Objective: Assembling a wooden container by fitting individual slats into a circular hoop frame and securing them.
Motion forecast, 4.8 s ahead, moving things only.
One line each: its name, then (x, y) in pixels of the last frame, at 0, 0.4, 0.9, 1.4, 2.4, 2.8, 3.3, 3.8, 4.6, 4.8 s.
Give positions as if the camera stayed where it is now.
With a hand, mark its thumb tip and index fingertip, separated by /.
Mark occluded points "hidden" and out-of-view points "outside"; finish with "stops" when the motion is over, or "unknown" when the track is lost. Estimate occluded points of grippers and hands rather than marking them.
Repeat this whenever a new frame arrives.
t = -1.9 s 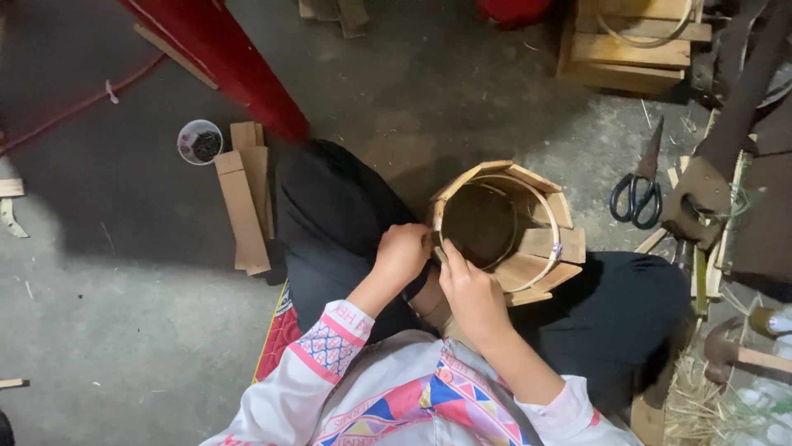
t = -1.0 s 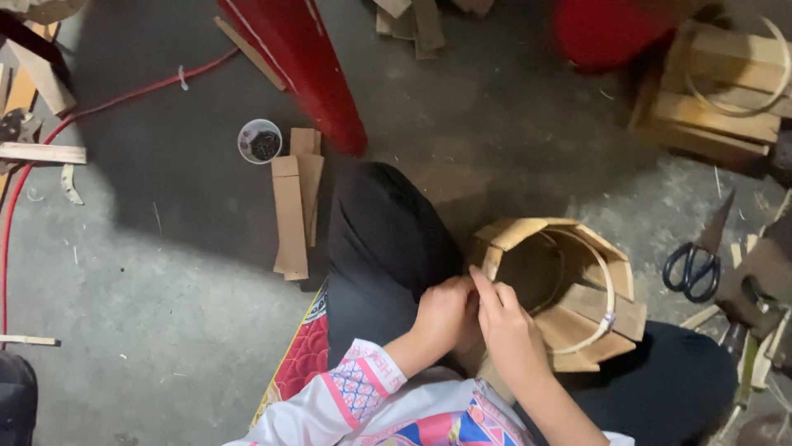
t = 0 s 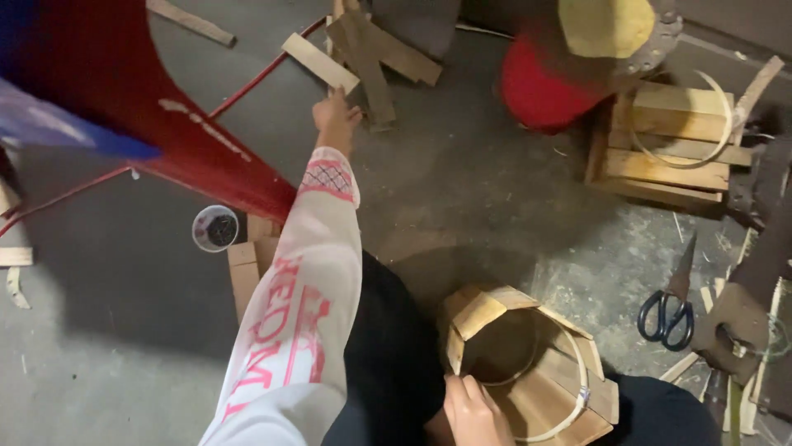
round wooden slat container with hoops: (530, 368) (531, 375) (523, 426) (527, 395) (528, 378) (531, 388) (533, 391) stops
pale flat wooden slat: (321, 63) (346, 86) (560, 406) outside outside outside outside outside outside outside
left hand: (336, 85)/(342, 98) (359, 120)/(365, 118) (490, 381)/(491, 364) (442, 393)/(432, 373) (433, 375)/(423, 381) (445, 389)/(435, 382) (446, 376)/(433, 394) (448, 374)/(437, 396) (435, 375)/(434, 372) (443, 376)/(446, 371)
right hand: (451, 392)/(450, 377) (431, 406)/(440, 368) (531, 400)/(532, 384) outside (488, 419)/(509, 441) (460, 392)/(480, 411) (461, 394)/(473, 413) (495, 410)/(503, 403) (443, 425)/(459, 414) (451, 416)/(460, 423)

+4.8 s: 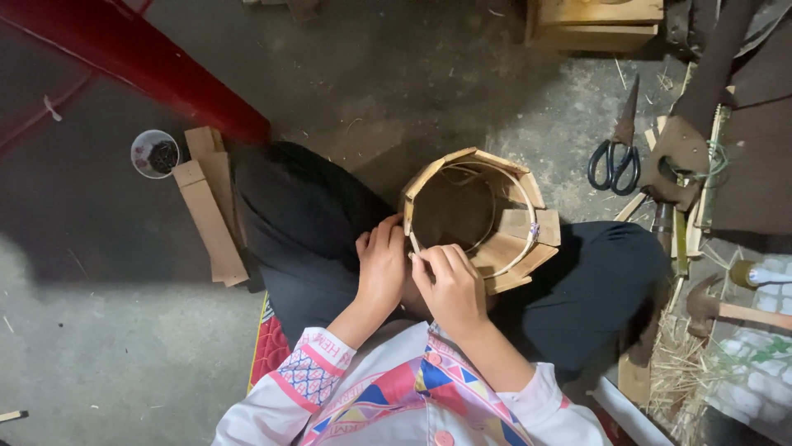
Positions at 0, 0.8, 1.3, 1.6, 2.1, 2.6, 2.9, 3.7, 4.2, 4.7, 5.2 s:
left hand: (404, 227)/(407, 224) (402, 227)/(404, 231) (406, 228)/(406, 215) (406, 226)/(405, 214) (414, 223)/(412, 221) (408, 227)/(407, 211) (406, 231)/(409, 216) (401, 242)/(406, 237) (407, 245)/(408, 234) (400, 239)/(399, 226) (403, 245)/(402, 226)
right hand: (412, 254)/(421, 259) (478, 258)/(483, 243) (544, 221)/(554, 215) (544, 226)/(578, 201) (537, 255)/(534, 291) (539, 252)/(534, 279) (552, 249)/(563, 263) (538, 265)/(528, 262) (460, 284)/(460, 280) (444, 308)/(451, 270) (423, 259)/(432, 243)

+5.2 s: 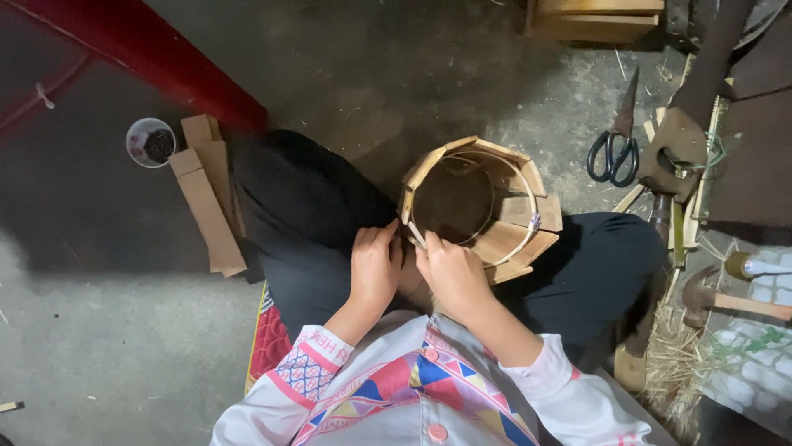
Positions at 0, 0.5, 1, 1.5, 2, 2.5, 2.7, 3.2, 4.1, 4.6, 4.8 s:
round wooden slat container with hoops: (479, 209) (476, 212) (472, 210) (475, 211) (471, 213) (466, 219) (468, 217) stops
left hand: (399, 241)/(398, 222) (399, 246)/(403, 234) (397, 251)/(399, 230) (411, 252)/(394, 219) (421, 217)/(390, 212) (407, 220)/(392, 205) (404, 221)/(392, 205) (403, 217)/(392, 186) (396, 209)/(390, 183) (415, 198)/(397, 182) (418, 193)/(399, 182)
right hand: (419, 255)/(428, 239) (420, 251)/(430, 249) (411, 250)/(420, 247) (433, 267)/(422, 248) (417, 291)/(427, 273) (516, 200)/(518, 164) (523, 194)/(517, 169) (504, 196)/(504, 140) (469, 159)/(451, 141) (456, 216)/(455, 217) (423, 244)/(422, 232)

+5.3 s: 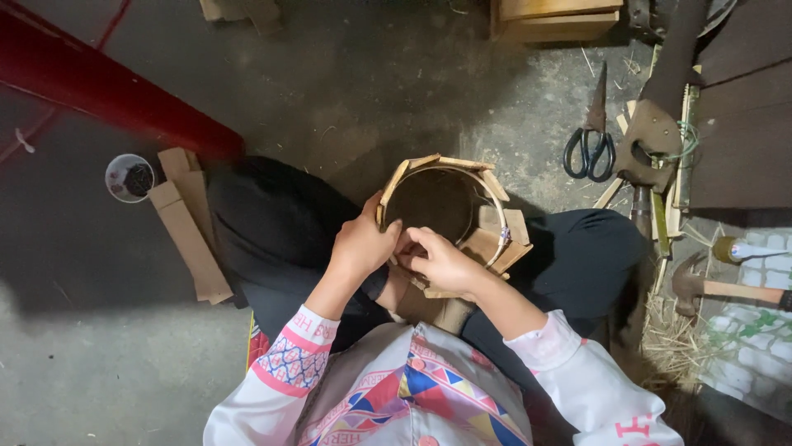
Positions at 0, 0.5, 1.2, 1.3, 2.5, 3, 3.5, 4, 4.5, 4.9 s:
left hand: (398, 222)/(379, 197) (385, 231)/(374, 197) (388, 226)/(374, 197) (388, 227)/(374, 196) (394, 235)/(375, 198) (398, 237)/(378, 198) (398, 237)/(379, 200) (389, 226)/(373, 198) (390, 224)/(377, 205) (388, 225)/(378, 223)
right hand: (400, 262)/(395, 252) (482, 210)/(482, 146) (490, 191)/(472, 149) (490, 190)/(473, 148) (491, 199)/(470, 152) (492, 197)/(469, 150) (494, 193)/(509, 133) (491, 186)/(485, 139) (489, 180)/(478, 138) (487, 183)/(476, 143)

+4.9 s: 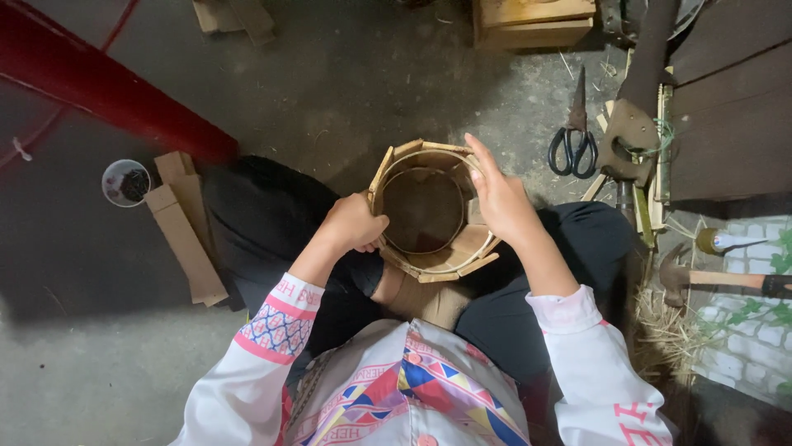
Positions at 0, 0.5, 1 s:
left hand: (383, 218)/(373, 218) (386, 221)/(373, 207) (398, 213)/(364, 191)
right hand: (478, 174)/(467, 136) (468, 174)/(480, 130) (509, 177)/(529, 138)

